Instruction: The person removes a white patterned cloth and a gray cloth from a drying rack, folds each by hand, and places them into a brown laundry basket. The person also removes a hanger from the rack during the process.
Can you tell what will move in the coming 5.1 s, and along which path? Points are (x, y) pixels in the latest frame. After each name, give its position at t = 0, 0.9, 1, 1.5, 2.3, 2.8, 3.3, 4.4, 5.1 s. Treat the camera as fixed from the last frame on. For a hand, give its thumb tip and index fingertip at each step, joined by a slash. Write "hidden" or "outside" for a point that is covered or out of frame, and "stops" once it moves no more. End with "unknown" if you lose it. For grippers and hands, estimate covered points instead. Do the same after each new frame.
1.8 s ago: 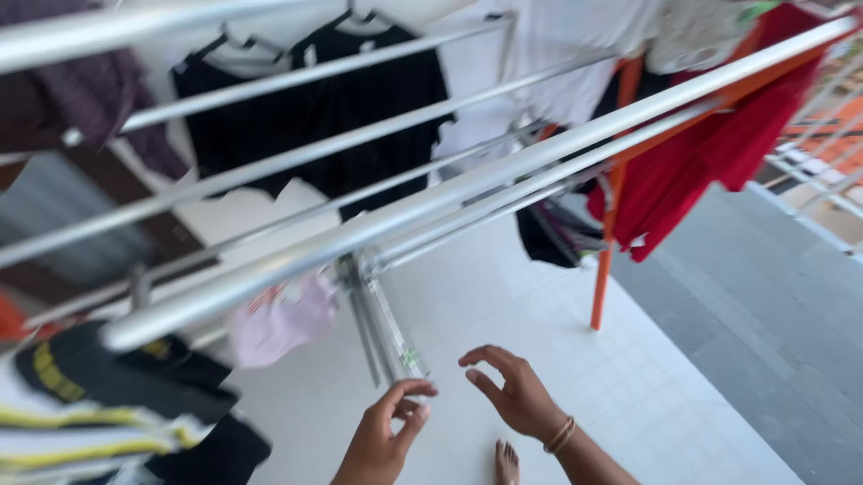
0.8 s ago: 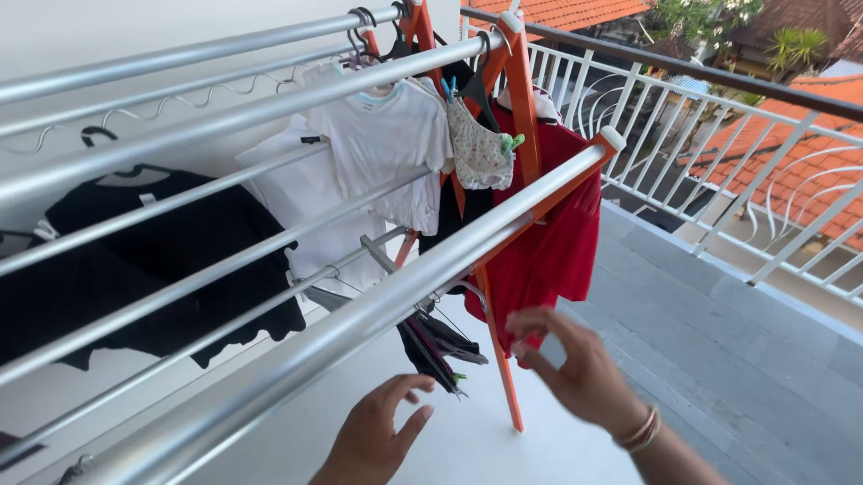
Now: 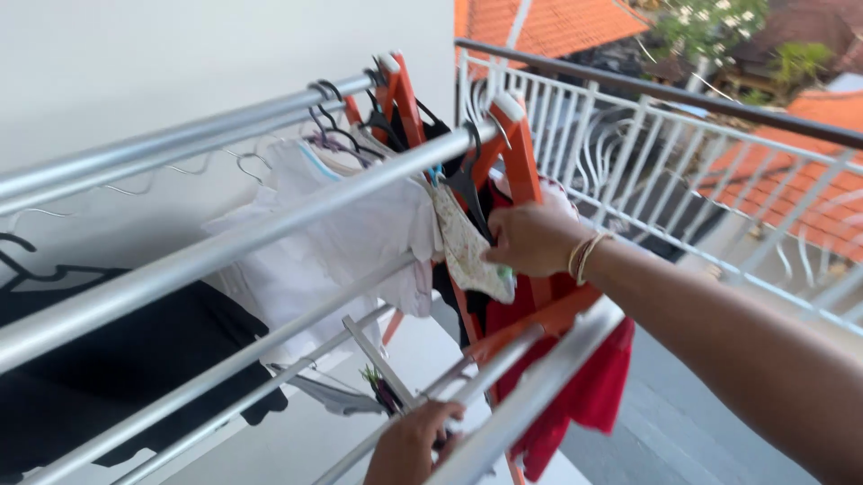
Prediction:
white floral underwear: (468, 249) (450, 253) (426, 264) (345, 398) outside outside outside outside outside
black plastic hanger: (467, 186) (439, 211) (426, 222) (351, 434) outside outside outside outside outside
blue clothespin: (436, 172) (337, 188) (323, 191) outside hidden hidden hidden outside outside
green clothespin: (506, 273) (525, 296) (530, 294) (453, 286) outside outside outside hidden hidden
left hand: (457, 436)/(461, 415) (464, 382)/(464, 367) (457, 391)/(455, 375) (399, 479)/(398, 472) outside unknown
right hand: (480, 256)/(497, 243) (464, 277)/(493, 260) (464, 276)/(491, 264) (429, 338)/(383, 350) outside outside outside outside outside

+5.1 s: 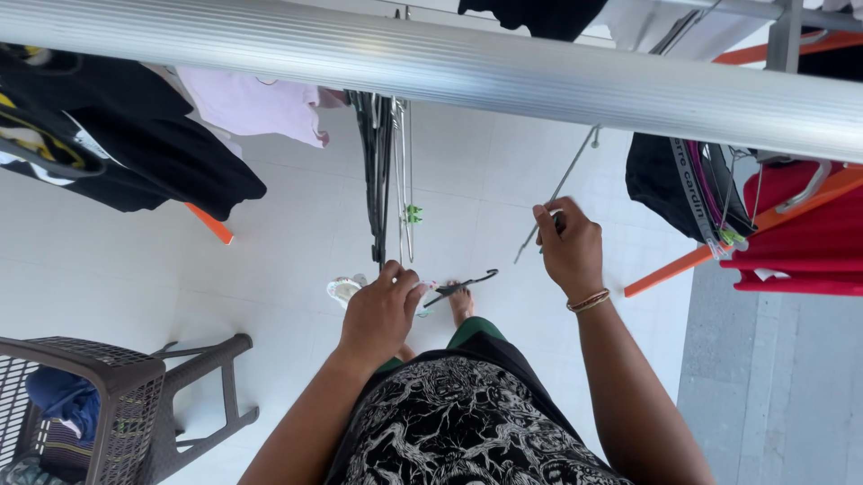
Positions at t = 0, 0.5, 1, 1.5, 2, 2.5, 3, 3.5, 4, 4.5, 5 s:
white floral underwear: (345, 288) (345, 294) (338, 315) (332, 321) (331, 319) (399, 279) (381, 289) (374, 292) stops
black plastic hanger: (452, 288) (434, 286) (423, 286) (410, 279) (408, 277) (425, 253) (421, 257) (410, 264) stops
blue clothespin: (463, 254) (484, 269) (453, 217) (434, 206) (439, 198) stops
green clothespin: hidden hidden hidden hidden hidden (449, 288) (435, 284) (449, 197) (434, 195) (428, 224) (425, 210)
left hand: (423, 287)/(415, 291) (420, 276)/(416, 272) (409, 279)/(406, 265) (396, 280)/(388, 256) (391, 273)/(391, 249) (377, 270)/(382, 264) (362, 273)/(371, 267) (357, 279)/(366, 272) stops
right hand: (541, 209)/(544, 221) (442, 221)/(467, 237) (446, 212)/(443, 205) (425, 199)/(423, 199) (426, 190)/(421, 183) (440, 293)/(430, 261) (431, 286)/(430, 273) (440, 203)/(442, 194) (432, 201)/(435, 196) (431, 231)/(433, 225) (435, 213)/(428, 199)

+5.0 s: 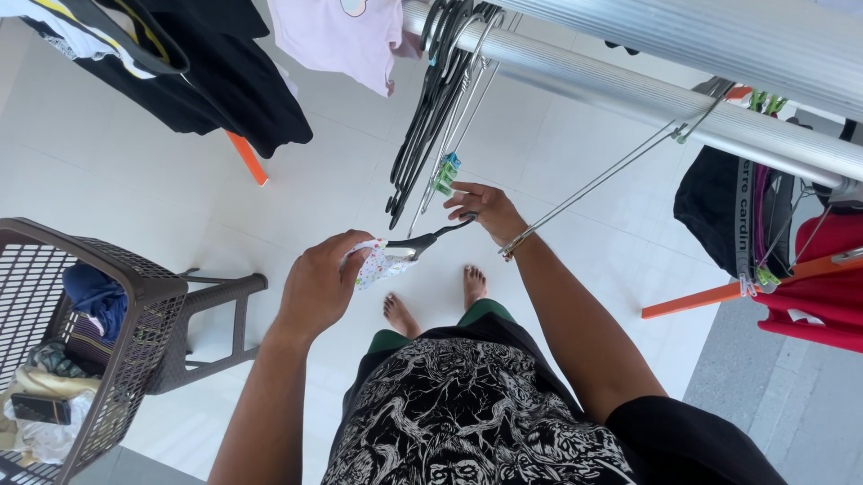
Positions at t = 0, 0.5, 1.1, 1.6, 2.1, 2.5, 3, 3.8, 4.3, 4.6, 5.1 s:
white floral underwear: (379, 265) (377, 262) (378, 268) (336, 275) (244, 299) (373, 300) (259, 293) (364, 266) (371, 288) (375, 284) (372, 280)
black plastic hanger: (421, 242) (423, 238) (436, 245) (455, 223) (405, 177) (348, 178) (394, 174) (452, 179) (421, 142) (427, 132) (414, 123)
left hand: (363, 251)/(373, 243) (363, 243)/(373, 236) (358, 238)/(363, 238) (292, 240)/(299, 240) (338, 266)/(335, 250) (335, 247)/(334, 253) (351, 246)/(331, 240) (366, 247)/(353, 241) (370, 249)/(358, 241) stops
right hand: (455, 202)/(449, 187) (448, 221)/(436, 195) (436, 246)/(429, 259) (469, 218)/(434, 231) (419, 191)/(405, 189) (335, 209)/(341, 172) (388, 169)/(396, 160) (453, 163)/(458, 157) (415, 129)/(420, 116) (425, 111)/(430, 99) (417, 169)/(412, 165)

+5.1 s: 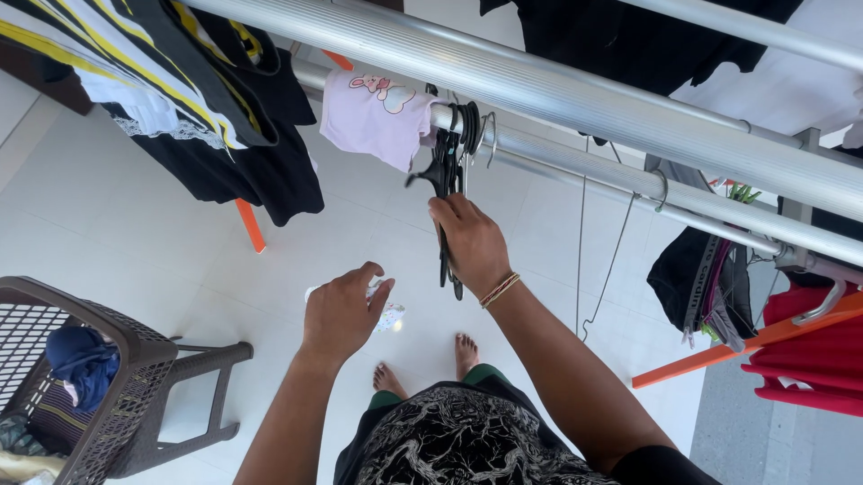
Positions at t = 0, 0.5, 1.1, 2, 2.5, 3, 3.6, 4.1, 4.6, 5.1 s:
white floral underwear: (387, 313) (380, 298) (366, 302) (316, 340) (323, 349) (295, 329) (288, 368) (285, 344) (326, 379) (275, 357)
left hand: (386, 284)/(380, 279) (368, 270)/(367, 269) (353, 272)/(357, 278) (294, 306)/(300, 303) (294, 371)/(284, 390) (248, 319)/(271, 317) (303, 370)/(331, 350) (246, 370)/(239, 338) (352, 396)/(373, 381) (242, 368)/(257, 372)
right hand: (436, 214)/(432, 211) (470, 301)/(465, 302) (428, 319)/(430, 300) (350, 324)/(343, 308) (338, 315)/(335, 324) (332, 367)/(336, 360) (329, 332)/(319, 324) (310, 344)/(303, 336) (272, 328)/(277, 327) (258, 369)/(246, 326)

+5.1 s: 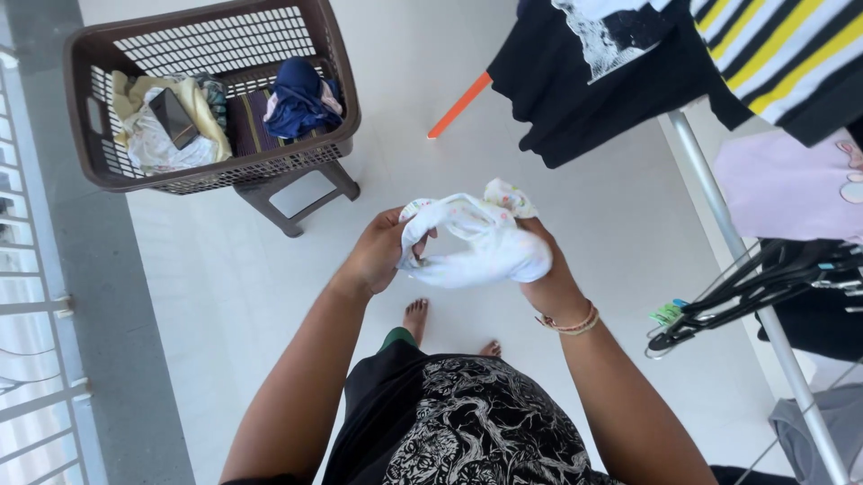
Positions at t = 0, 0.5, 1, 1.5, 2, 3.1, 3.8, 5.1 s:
white floral underwear: (475, 242) (476, 250) (468, 244) (479, 250) (470, 244) (486, 207) (522, 252) (537, 167)
left hand: (422, 218)/(432, 233) (442, 276)/(454, 260) (424, 241)/(427, 251) (452, 263)/(480, 260) (385, 224)/(388, 219) (427, 231)/(448, 191) (493, 280)/(488, 245) (426, 179)/(423, 178)
right hand: (494, 249)/(493, 203) (509, 257)/(497, 199) (531, 195)/(514, 201) (504, 217)/(547, 180) (568, 232)/(563, 244) (521, 277)/(549, 230) (536, 285)/(568, 241) (623, 227)/(665, 205)

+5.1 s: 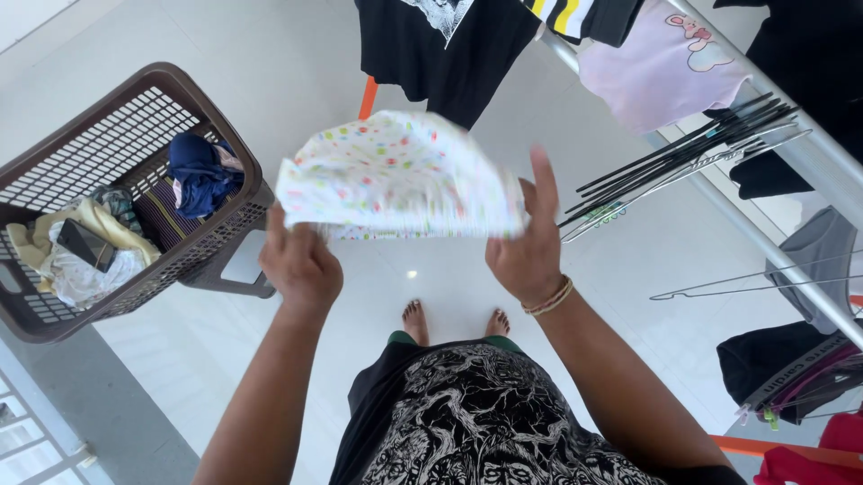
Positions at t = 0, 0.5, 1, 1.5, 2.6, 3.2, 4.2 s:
white floral underwear: (398, 179) (407, 230) (458, 239) (474, 188) (703, 141) (582, 88) (623, 36)
left hand: (313, 232)/(316, 230) (346, 227)/(344, 227) (366, 188)/(372, 207) (382, 196)/(372, 187) (634, 144)/(648, 124) (522, 118)/(518, 116) (571, 241)/(567, 247)
right hand: (498, 199)/(505, 171) (476, 220)/(465, 204) (525, 192)/(522, 193) (547, 198)/(553, 189) outside (581, 20)/(590, 29) (643, 291)/(663, 264)

